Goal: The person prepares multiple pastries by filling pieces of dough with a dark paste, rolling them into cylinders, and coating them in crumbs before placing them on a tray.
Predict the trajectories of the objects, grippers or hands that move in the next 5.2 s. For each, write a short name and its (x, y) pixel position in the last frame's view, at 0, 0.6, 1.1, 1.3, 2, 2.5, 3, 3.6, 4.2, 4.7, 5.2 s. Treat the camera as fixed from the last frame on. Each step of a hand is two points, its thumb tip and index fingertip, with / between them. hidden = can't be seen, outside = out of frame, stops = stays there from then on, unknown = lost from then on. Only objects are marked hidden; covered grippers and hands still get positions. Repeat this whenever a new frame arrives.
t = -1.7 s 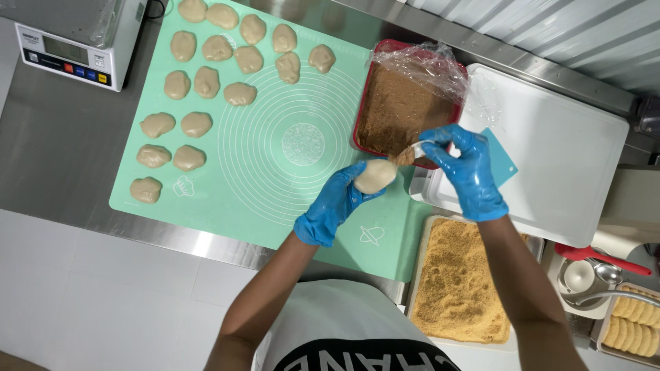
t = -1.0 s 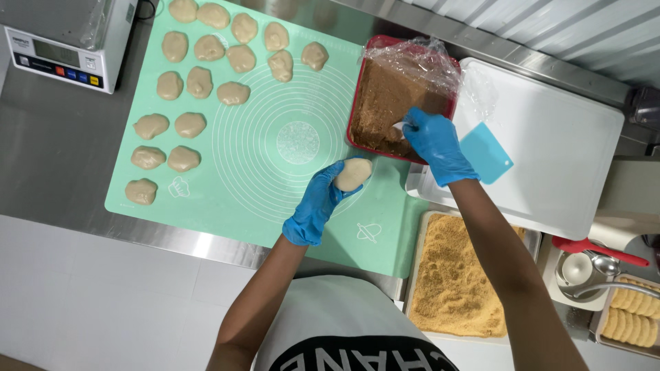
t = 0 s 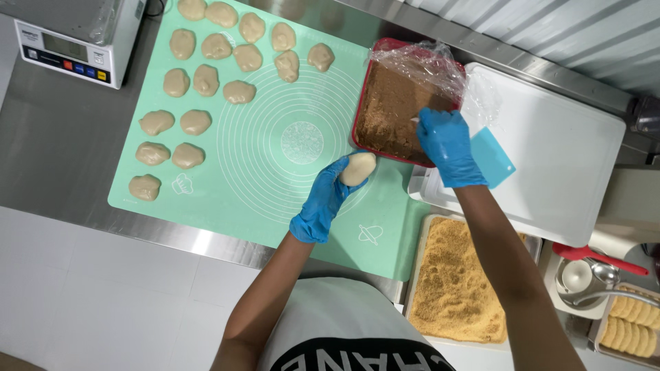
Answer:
pale dough piece: (358, 169) (351, 168) (361, 166) (362, 165) (387, 178) (388, 192) (375, 173) (365, 190) (364, 191) (360, 186) (360, 194)
white plastic spoon: (416, 121) (428, 149) (440, 136) (423, 128) (414, 157) (414, 187) (425, 126) stops
left hand: (343, 160)/(359, 154) (336, 159)/(353, 155) (347, 158)/(364, 153) (346, 157)/(363, 152) (371, 162)/(394, 166) (374, 168)/(401, 175) (380, 183)/(390, 165) (369, 191)/(376, 181) (355, 186)/(366, 179) (352, 180)/(361, 170) (350, 178)/(364, 175)
right hand: (420, 121)/(426, 122) (431, 146)/(439, 146) (445, 133)/(442, 125) (424, 125)/(428, 121) (424, 155)/(435, 151) (425, 191)/(435, 191) (411, 149)/(407, 136) (386, 188)/(379, 184) (379, 201)/(379, 183) (382, 199)/(387, 183) (381, 208)/(374, 197)

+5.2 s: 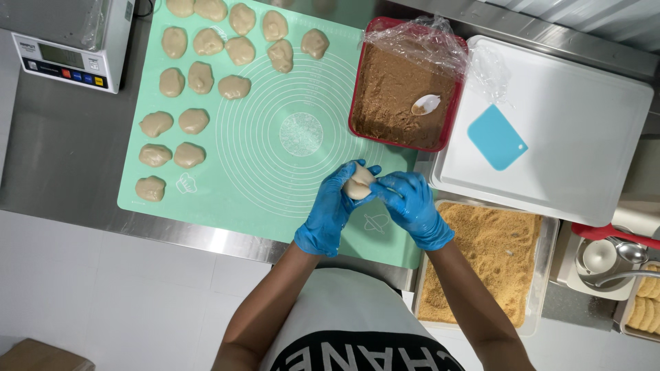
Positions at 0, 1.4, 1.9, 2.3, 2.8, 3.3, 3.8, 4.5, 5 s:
pale dough piece: (359, 182) (356, 191) (339, 208) (333, 197) (336, 208) (335, 205) (337, 214) (338, 208) (337, 207)
left hand: (347, 166)/(363, 162) (352, 197)/(353, 177) (327, 212)/(328, 202) (325, 197)/(318, 186) (336, 212)/(336, 202) (331, 206)/(328, 199) (332, 217)/(334, 207) (328, 205)/(335, 194) (326, 215)/(333, 198)
right hand: (382, 195)/(372, 184) (357, 196)/(362, 180) (346, 215)/(346, 204) (343, 201)/(348, 194) (341, 214)/(344, 203) (343, 212)/(348, 205) (339, 218)/(341, 206) (349, 210)/(351, 199) (346, 219)/(342, 198)

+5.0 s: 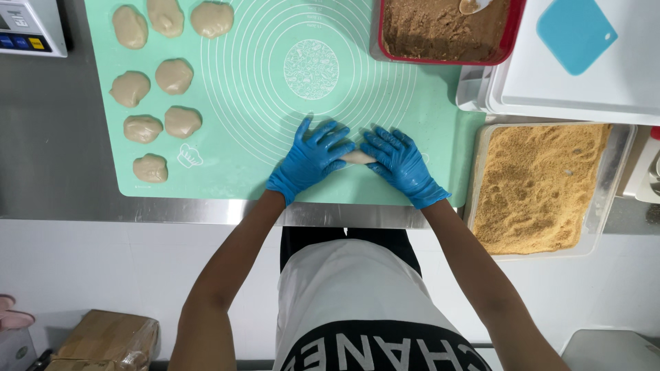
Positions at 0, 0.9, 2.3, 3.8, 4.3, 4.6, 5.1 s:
pale dough piece: (357, 157) (364, 148) (384, 133) (419, 162) (405, 126) (412, 122) (420, 128)
left hand: (344, 168)/(350, 146) (348, 162)/(358, 141) (388, 145)/(387, 121) (413, 165)/(423, 150) (390, 124)/(405, 93) (406, 132)/(408, 93) (417, 141)/(416, 104)
right hand: (369, 168)/(361, 144) (376, 156)/(369, 135) (398, 137)/(400, 124) (440, 158)/(438, 147) (421, 164)/(445, 132) (400, 157)/(441, 141) (415, 168)/(443, 151)

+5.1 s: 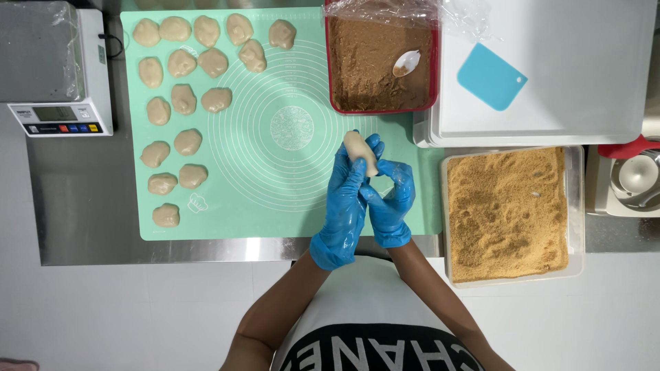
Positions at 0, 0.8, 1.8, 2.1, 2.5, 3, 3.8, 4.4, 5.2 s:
pale dough piece: (361, 153) (353, 162) (342, 180) (337, 193) hidden hidden (348, 192) (491, 217) (494, 215)
left hand: (358, 161)/(359, 137) (352, 169)/(346, 143) (336, 188)/(339, 167) (327, 203)/(335, 186) (338, 208)/(358, 200) (342, 209)/(360, 195) (347, 200)/(344, 181) (481, 224)/(481, 211) (452, 203)/(448, 190)
right hand: (362, 183)/(380, 168) (373, 176)/(371, 170) (353, 191)/(350, 171) (364, 199)/(362, 171) (384, 182)/(387, 160) (385, 185)/(387, 164) (358, 200)/(358, 181) (507, 220)/(507, 208) (520, 202)/(503, 190)

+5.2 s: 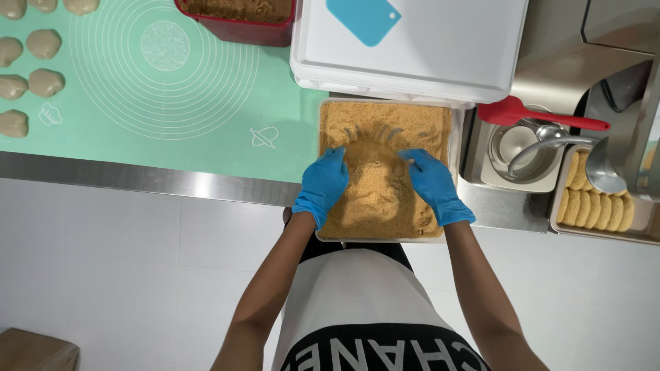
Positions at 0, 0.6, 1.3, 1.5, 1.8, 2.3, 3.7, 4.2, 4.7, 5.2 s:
pale dough piece: (374, 174) (376, 172) (375, 170) (372, 164) (373, 171) (373, 178) (583, 219) (614, 234) (604, 230) (610, 226)
left hand: (345, 163)/(345, 149) (368, 183)/(369, 153) (370, 182)/(370, 161) (366, 176)/(367, 153) (365, 178)/(365, 160) (363, 190)/(365, 167) (579, 227)/(583, 208) (613, 219)/(608, 214) (596, 211)/(605, 210) (602, 215)/(609, 204)
right hand: (410, 166)/(399, 154) (374, 186)/(374, 157) (375, 195)/(385, 160) (380, 196)/(395, 169) (376, 186)/(378, 162) (387, 191)/(382, 155) (587, 224)/(584, 209) (612, 239)/(614, 236) (603, 235)/(605, 223) (644, 235)/(642, 222)

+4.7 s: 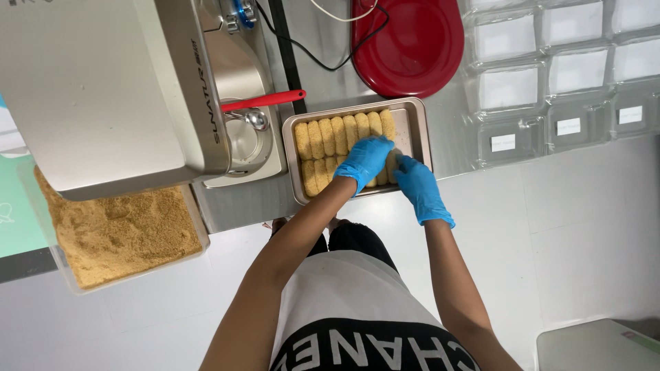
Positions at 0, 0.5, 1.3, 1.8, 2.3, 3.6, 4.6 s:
left hand: (379, 150)/(389, 146) (355, 156)/(358, 143) (19, 224)/outside outside outside outside outside
right hand: (396, 170)/(400, 157) (416, 158)/(415, 146) (102, 208)/(66, 195) outside outside outside outside

